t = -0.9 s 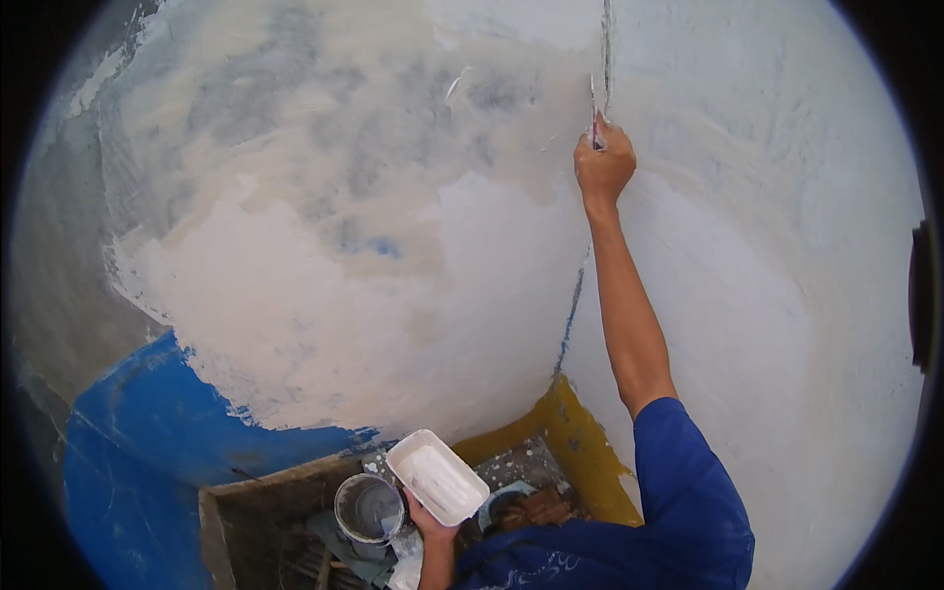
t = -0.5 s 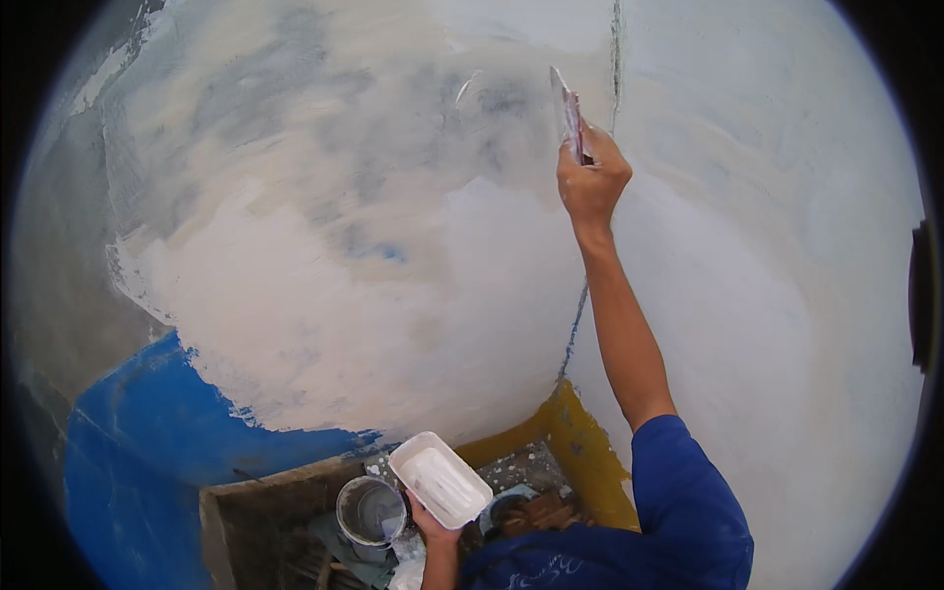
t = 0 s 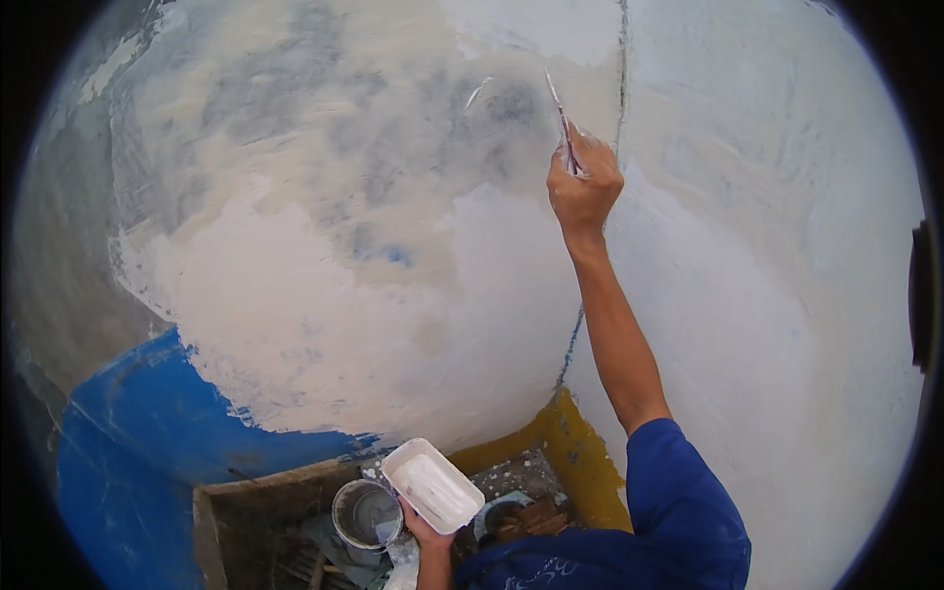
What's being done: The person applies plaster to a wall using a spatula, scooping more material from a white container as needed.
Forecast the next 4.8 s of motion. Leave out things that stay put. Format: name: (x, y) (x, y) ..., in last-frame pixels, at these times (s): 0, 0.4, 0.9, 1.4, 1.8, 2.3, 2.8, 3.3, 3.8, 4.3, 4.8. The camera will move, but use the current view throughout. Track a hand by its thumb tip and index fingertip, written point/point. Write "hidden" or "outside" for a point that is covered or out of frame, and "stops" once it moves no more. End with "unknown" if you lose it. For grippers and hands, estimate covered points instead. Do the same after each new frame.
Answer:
red-handled plaster spatula: (563, 125) (484, 184) (486, 177) (498, 216) (537, 105) (574, 84) (506, 132) (607, 114) (550, 117) (590, 123) (608, 74)
right hand: (548, 157)/(547, 125) (503, 207)/(499, 176) (508, 213)/(501, 184) (517, 245)/(510, 212) (543, 144)/(544, 116) (570, 113)/(567, 84) (515, 177)/(502, 147) (604, 149)/(604, 121) (539, 169)/(538, 135) (589, 156)/(592, 128) (602, 101)/(604, 77)

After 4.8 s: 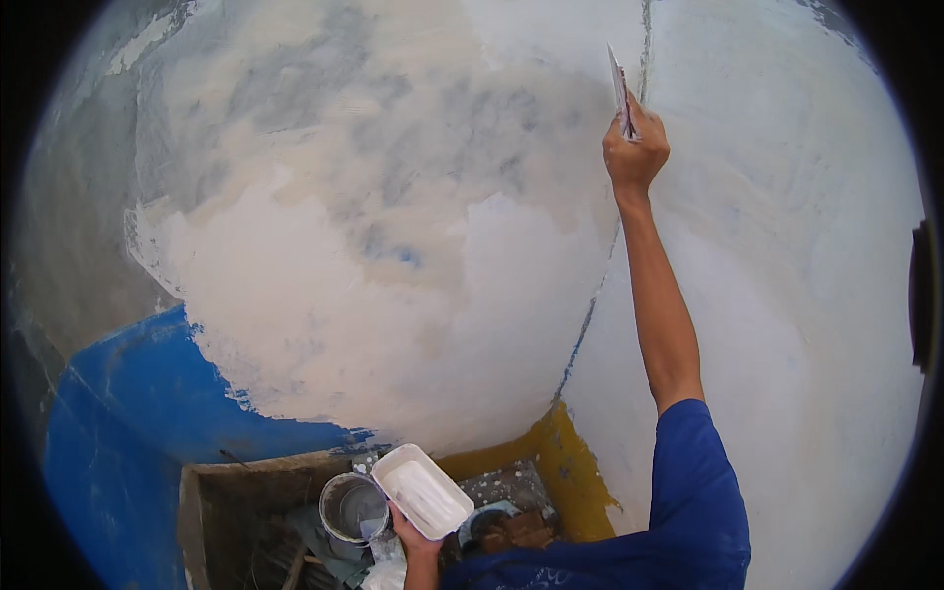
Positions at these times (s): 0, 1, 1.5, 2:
red-handled plaster spatula: (621, 93) (592, 76) (487, 62) (562, 63)
right hand: (614, 119)/(617, 95) (584, 103)/(584, 73) (504, 109)/(487, 79) (559, 95)/(559, 60)

